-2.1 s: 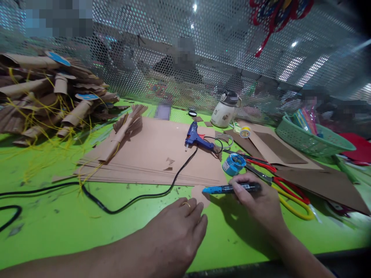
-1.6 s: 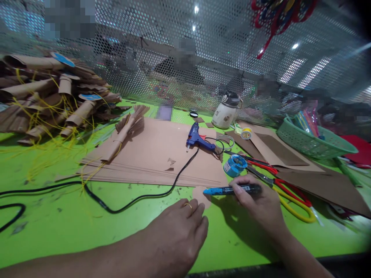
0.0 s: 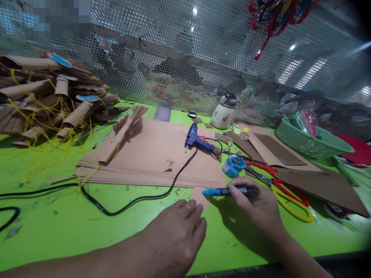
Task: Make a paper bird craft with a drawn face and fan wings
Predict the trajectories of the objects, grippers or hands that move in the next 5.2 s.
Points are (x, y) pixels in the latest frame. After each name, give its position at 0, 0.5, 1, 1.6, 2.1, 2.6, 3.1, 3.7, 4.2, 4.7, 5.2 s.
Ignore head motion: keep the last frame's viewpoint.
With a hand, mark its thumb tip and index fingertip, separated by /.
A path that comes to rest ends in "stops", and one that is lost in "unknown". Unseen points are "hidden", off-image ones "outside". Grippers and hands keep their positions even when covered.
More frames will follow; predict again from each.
black marker pen with blue-painted tip: (231, 192) (231, 191) (231, 192) (233, 190) (226, 191) (226, 192) (225, 192) (225, 193) (226, 192) (226, 194) (242, 183)
left hand: (198, 242)/(207, 222) (197, 241)/(206, 223) (198, 242)/(206, 222) (199, 242)/(206, 223) (197, 243)/(204, 228) (196, 243)/(205, 228) (196, 243)/(206, 227) (197, 243)/(206, 228) (197, 242)/(208, 226) (198, 242)/(207, 225) (200, 247)/(206, 233)
right hand: (231, 187)/(230, 194) (231, 187)/(230, 195) (232, 187)/(231, 193) (237, 184)/(235, 187) (228, 188)/(227, 192) (226, 190)/(226, 192) (226, 190)/(226, 192) (227, 190)/(226, 193) (227, 190)/(227, 193) (226, 190)/(226, 195) (246, 178)/(244, 182)

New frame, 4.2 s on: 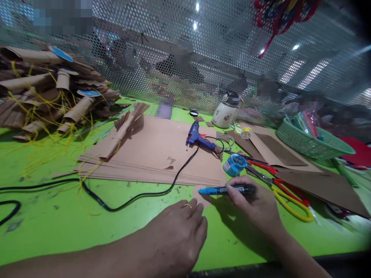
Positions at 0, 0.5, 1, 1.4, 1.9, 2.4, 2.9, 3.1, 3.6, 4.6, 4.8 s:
black marker pen with blue-painted tip: (227, 190) (228, 192) (244, 182) (245, 184) (293, 156) (247, 153) (254, 155) (256, 155) (253, 182) (227, 193) (227, 193)
left hand: (198, 240)/(209, 224) (199, 239)/(208, 223) (201, 245)/(207, 230) (199, 245)/(208, 231) (203, 247)/(210, 230) (201, 245)/(211, 233) (199, 252)/(212, 239) (199, 253)/(212, 239) (199, 251)/(211, 239) (200, 250)/(210, 237) (201, 250)/(211, 236)
right hand: (229, 188)/(228, 192) (228, 188)/(228, 193) (248, 177)/(246, 181) (248, 177)/(247, 180) (292, 153)/(289, 152) (242, 151)/(245, 157) (246, 152)/(247, 158) (252, 152)/(253, 157) (257, 174)/(255, 176) (227, 191)/(226, 192) (228, 191)/(227, 193)

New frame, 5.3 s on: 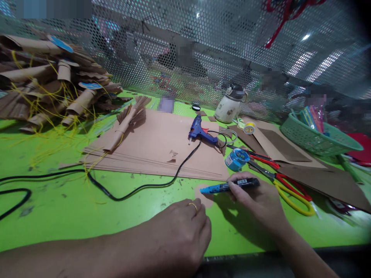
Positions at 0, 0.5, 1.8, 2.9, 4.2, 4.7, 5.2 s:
black marker pen with blue-painted tip: (230, 186) (229, 185) (236, 184) (246, 179) (257, 145) stops
left hand: (201, 238)/(211, 226) (202, 241)/(211, 226) (202, 238)/(211, 229) (202, 235)/(215, 227) (202, 224)/(208, 223) unknown
right hand: (230, 184)/(228, 185) (230, 183)/(228, 184) (237, 179)/(237, 183) (250, 174)/(248, 174) (255, 139)/(256, 147) (258, 134)/(260, 143) (259, 136)/(260, 146)

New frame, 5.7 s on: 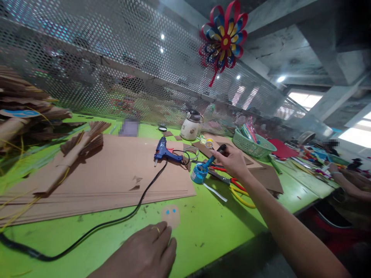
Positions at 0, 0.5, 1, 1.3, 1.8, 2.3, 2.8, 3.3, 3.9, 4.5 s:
black marker pen with blue-painted tip: (213, 158) (216, 159) (214, 158) (216, 160) (213, 158) (211, 161) (209, 164) (212, 163) (217, 179) (203, 198)
left hand: (167, 250)/(175, 247) (169, 249)/(176, 243) (167, 249)/(177, 246) (167, 249)/(178, 244) (167, 247)/(177, 245) (167, 255)/(174, 255) (170, 254)/(177, 250) (171, 249)/(178, 245) (170, 262)/(178, 253) (172, 260)/(178, 246)

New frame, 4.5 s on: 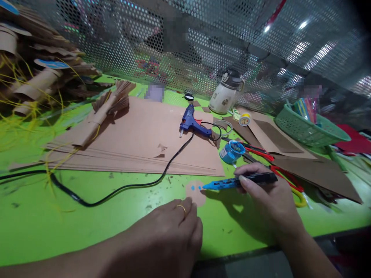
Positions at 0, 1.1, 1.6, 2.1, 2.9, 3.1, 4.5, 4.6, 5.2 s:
black marker pen with blue-painted tip: (239, 182) (231, 183) (229, 182) (232, 182) (232, 182) (229, 183) (232, 182) stops
right hand: (237, 179)/(237, 179) (229, 181)/(229, 182) (228, 181)/(227, 182) (230, 179)/(230, 181) (232, 179)/(231, 181) (228, 180)/(227, 181) (233, 179)/(231, 182) (231, 179)/(231, 183) (232, 179)/(233, 185)

